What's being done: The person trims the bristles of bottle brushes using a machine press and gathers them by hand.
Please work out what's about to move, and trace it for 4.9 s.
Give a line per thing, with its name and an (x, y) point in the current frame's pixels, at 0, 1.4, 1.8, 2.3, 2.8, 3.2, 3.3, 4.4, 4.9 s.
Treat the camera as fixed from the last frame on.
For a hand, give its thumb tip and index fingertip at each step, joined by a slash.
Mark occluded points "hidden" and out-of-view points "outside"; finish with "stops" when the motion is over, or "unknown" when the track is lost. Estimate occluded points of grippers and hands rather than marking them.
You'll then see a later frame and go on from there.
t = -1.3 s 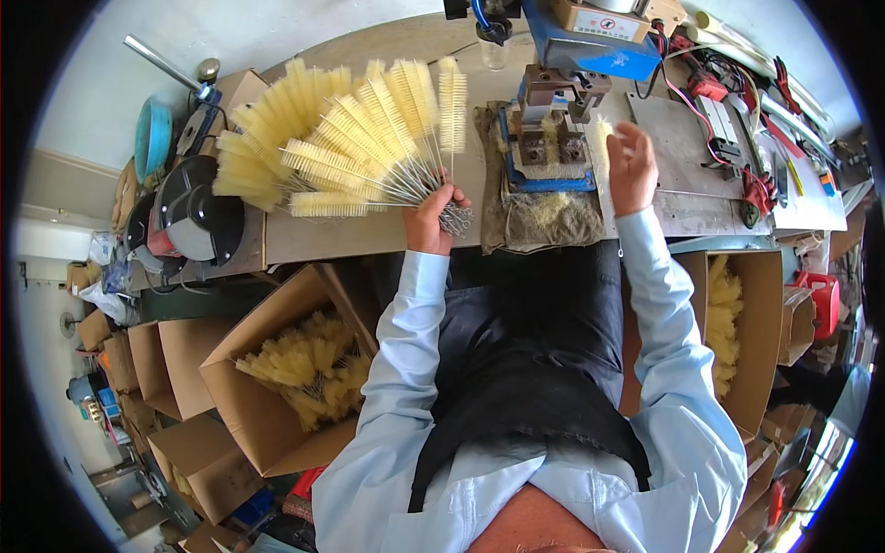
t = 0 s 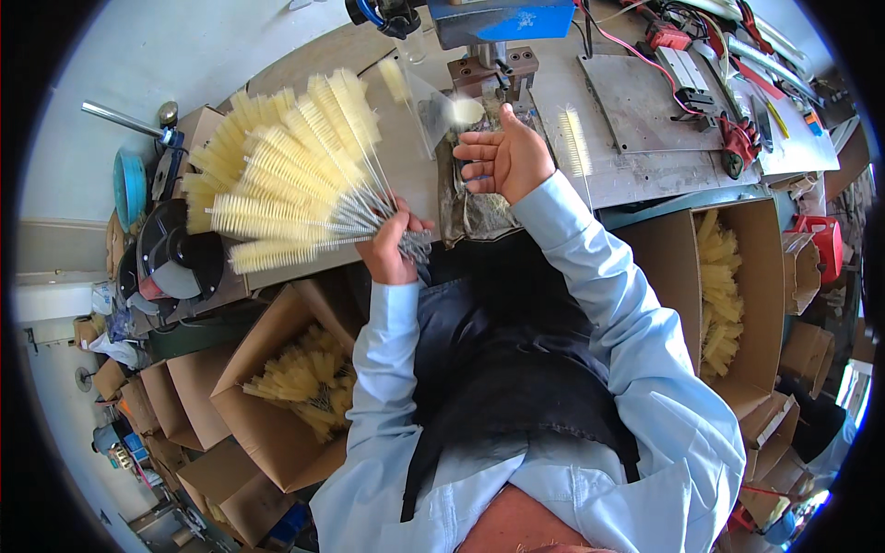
yellow bottle brush: (575, 149) (575, 149) (575, 149) (575, 149) (580, 148) (571, 110) (568, 81) (555, 80) (555, 80)
yellow bottle brush: (459, 113) (528, 139) (526, 132) (527, 130) (597, 146) (578, 110) (578, 83) (564, 74) (564, 74)
left hand: (401, 212)/(395, 193) (398, 194)/(388, 176) (397, 192)/(387, 174) (395, 188)/(385, 172) (393, 193)/(384, 173) (388, 192)/(380, 174) (386, 192)/(378, 173) (364, 201)/(355, 183) (360, 201)/(352, 185)
right hand: (502, 106)/(465, 139) (534, 138)/(531, 147) (531, 129)/(532, 138) (531, 129)/(531, 138) (588, 164)/(605, 157) (580, 140)/(589, 133) (575, 107)/(588, 102) (750, 118)/(776, 126) (748, 119)/(773, 126)

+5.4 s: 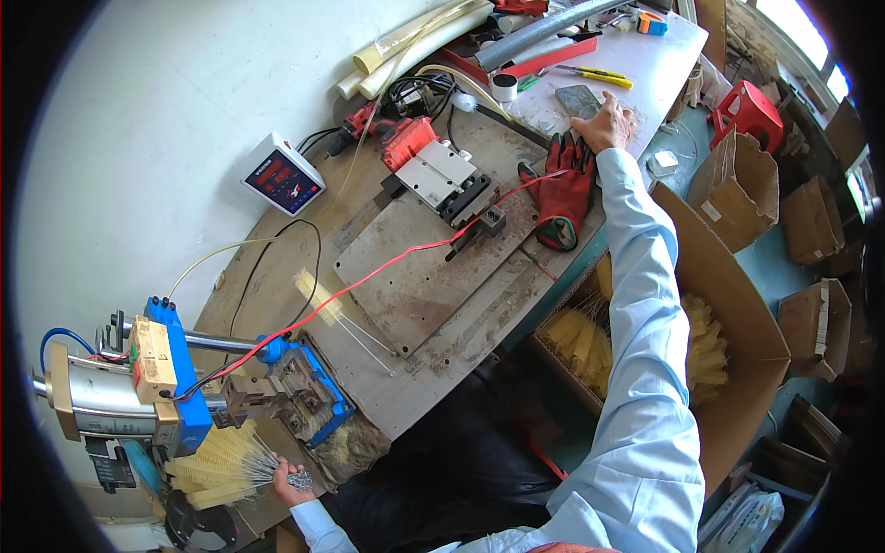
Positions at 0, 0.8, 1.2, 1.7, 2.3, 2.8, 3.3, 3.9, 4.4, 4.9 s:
bunch of yellow bottle brushes: (232, 467) (233, 468) (235, 462) (235, 459) (272, 496) (288, 482) (290, 487) (240, 468) (238, 457) (239, 458)
yellow bottle brush: hidden hidden hidden hidden hidden (272, 452) (266, 460) (303, 427) (306, 433) (297, 410)
left hand: (280, 465)/(272, 452) (283, 467)/(275, 454) (284, 461)/(276, 449) (289, 451)/(292, 446) (327, 508)/(322, 497) (346, 501)/(336, 490) (351, 507)/(342, 493) (298, 473)/(286, 463) (287, 456)/(276, 447) (288, 457)/(277, 447)
right hand: (576, 119)/(609, 92) (573, 116)/(595, 80) (581, 114)/(605, 84) (593, 128)/(598, 120) (284, 483)/(278, 462) (278, 479)/(277, 471) (269, 470)/(277, 471) (305, 426)/(311, 437) (307, 432)/(313, 442) (294, 404)/(299, 416)

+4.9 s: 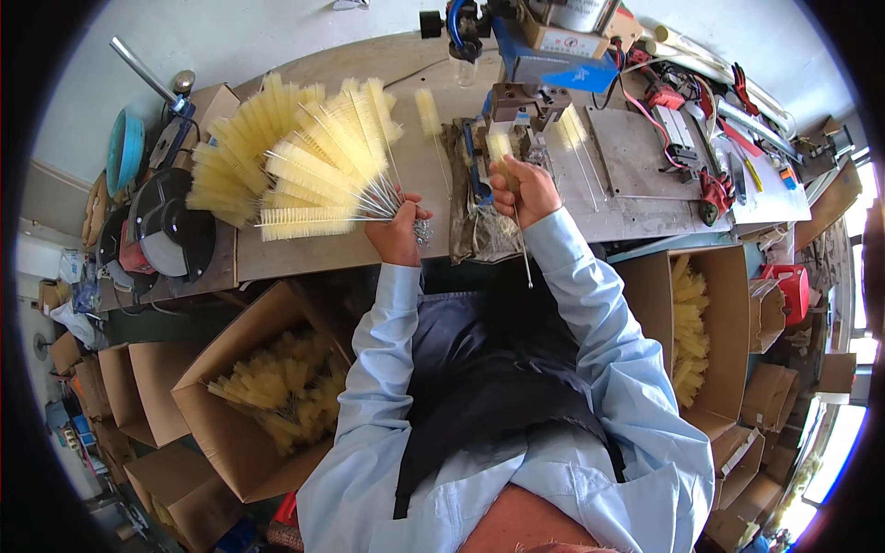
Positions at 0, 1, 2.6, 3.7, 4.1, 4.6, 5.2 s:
bunch of yellow bottle brushes: (336, 169) (334, 167) (365, 154) (329, 174) (322, 174) stops
yellow bottle brush: (430, 123) (430, 123) (430, 123) (430, 123) (430, 123) (429, 130) (502, 172)
yellow bottle brush: (503, 160) (467, 153) (465, 218) (542, 162) (574, 138) (558, 128) (558, 128)
left hand: (410, 201)/(400, 185) (408, 201)/(398, 184) (424, 208)/(417, 190) (392, 202)/(386, 187) stops
right hand: (510, 154)/(493, 168) (480, 178)/(465, 186) (470, 231)/(466, 248) (543, 171)/(533, 182) (582, 136)/(598, 130) (430, 151)/(438, 141) (509, 184)/(497, 204)

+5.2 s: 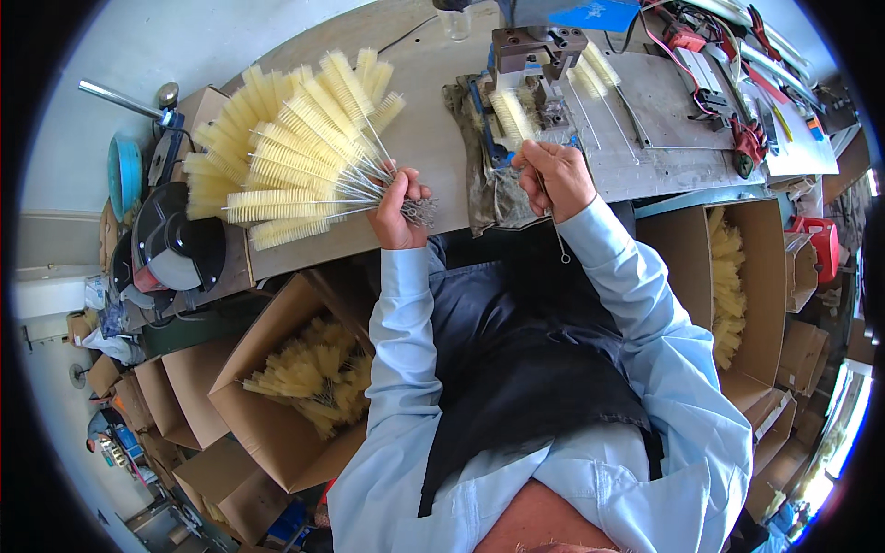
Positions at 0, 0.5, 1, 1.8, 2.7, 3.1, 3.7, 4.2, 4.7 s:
bunch of yellow bottle brushes: (315, 159) (317, 154) (315, 154) (317, 155) (325, 144) (324, 149) (351, 188) (386, 231) (340, 175)
yellow bottle brush: (519, 131) (502, 104) (497, 118) (558, 124) (561, 118) (571, 91) stops
yellow bottle brush: hidden hidden hidden hidden hidden hidden (462, 114) (512, 132) (516, 128)
left hand: (401, 176)/(393, 162) (401, 175)/(389, 162) (402, 176)/(392, 163) (398, 178)/(390, 162) (402, 173)/(398, 163) (379, 165)/(374, 152) (462, 221)/(449, 207) (485, 257)/(472, 245) (437, 187)/(420, 176)
right hand: (529, 143)/(518, 166) (543, 96)/(503, 127) (478, 118)/(463, 133) (567, 125)/(547, 151) (567, 120)/(555, 142) (572, 96)/(557, 121) (496, 158)/(489, 165) (520, 138)/(496, 170) (520, 131)/(501, 162)

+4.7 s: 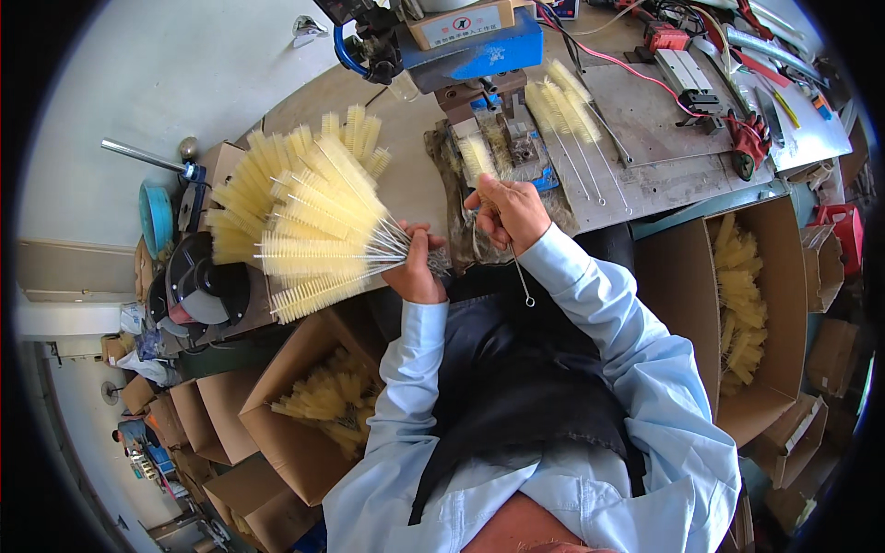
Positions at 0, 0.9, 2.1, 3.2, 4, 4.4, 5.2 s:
bunch of yellow bottle brushes: (335, 228) (325, 216) (329, 210) (359, 286) (323, 224) (321, 230) (326, 217)
yellow bottle brush: (483, 170) (456, 169) (569, 127) hidden hidden hidden hidden
yellow bottle brush: hidden hidden hidden (489, 172) (468, 159) (520, 156) (579, 129)
left hand: (420, 232)/(406, 223) (413, 218)/(397, 209) (408, 215)/(400, 210) (443, 309)/(436, 296) (411, 222)/(400, 217) (406, 224)/(394, 218) (408, 222)/(392, 208)
right hand: (486, 173)/(474, 204) (453, 168)/(443, 185) (566, 113)/(566, 126) (492, 166)/(478, 186) (462, 156)/(449, 174) (528, 152)/(510, 179) (571, 127)/(566, 154)

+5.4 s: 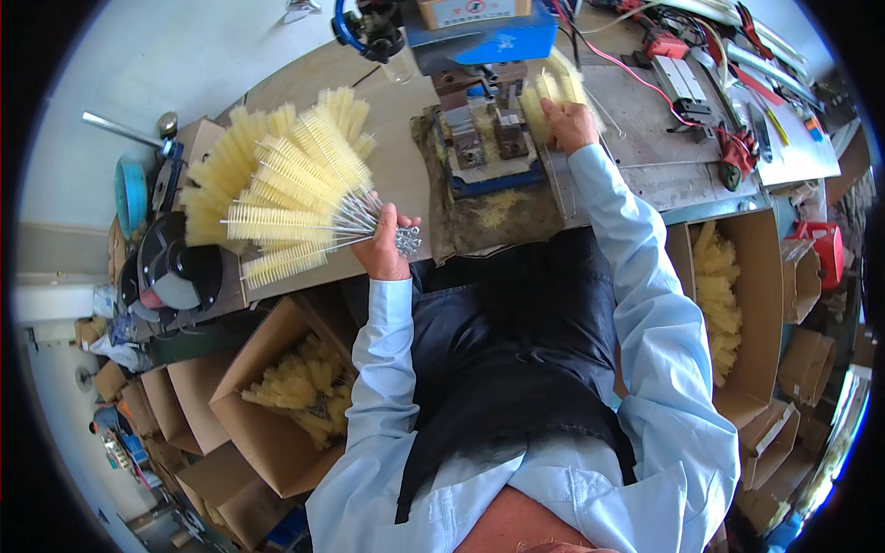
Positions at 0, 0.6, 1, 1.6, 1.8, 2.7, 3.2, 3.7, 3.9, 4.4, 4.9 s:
bunch of yellow bottle brushes: (307, 200) (357, 237) (304, 294) (291, 244) (290, 224) (291, 216) (290, 218) (293, 216) (296, 214) (338, 254) (331, 273)
yellow bottle brush: hidden (427, 183) (482, 158) (442, 121) (457, 161) (505, 146) (518, 146) (553, 114) (554, 107) hidden hidden
yellow bottle brush: hidden hidden hidden hidden hidden hidden hidden hidden hidden (438, 180) (469, 168)
left hand: (389, 207)/(374, 194) (440, 270)/(430, 258) (394, 293)/(386, 279) (382, 232)/(368, 223) (378, 211)/(361, 203) (378, 209)/(363, 201) (379, 209)/(365, 201) (372, 208)/(358, 201) (373, 217)/(362, 205) (432, 287)/(432, 267) (436, 299)/(437, 295)
right hand: (543, 96)/(550, 118) (415, 194)/(417, 197) (477, 150)/(455, 171) (488, 124)/(438, 162) (461, 120)/(430, 146) (512, 143)/(503, 164) (516, 143)/(510, 164) (544, 118)/(543, 137) (558, 110)/(567, 99) (422, 181)/(416, 194) (469, 168)/(446, 182)

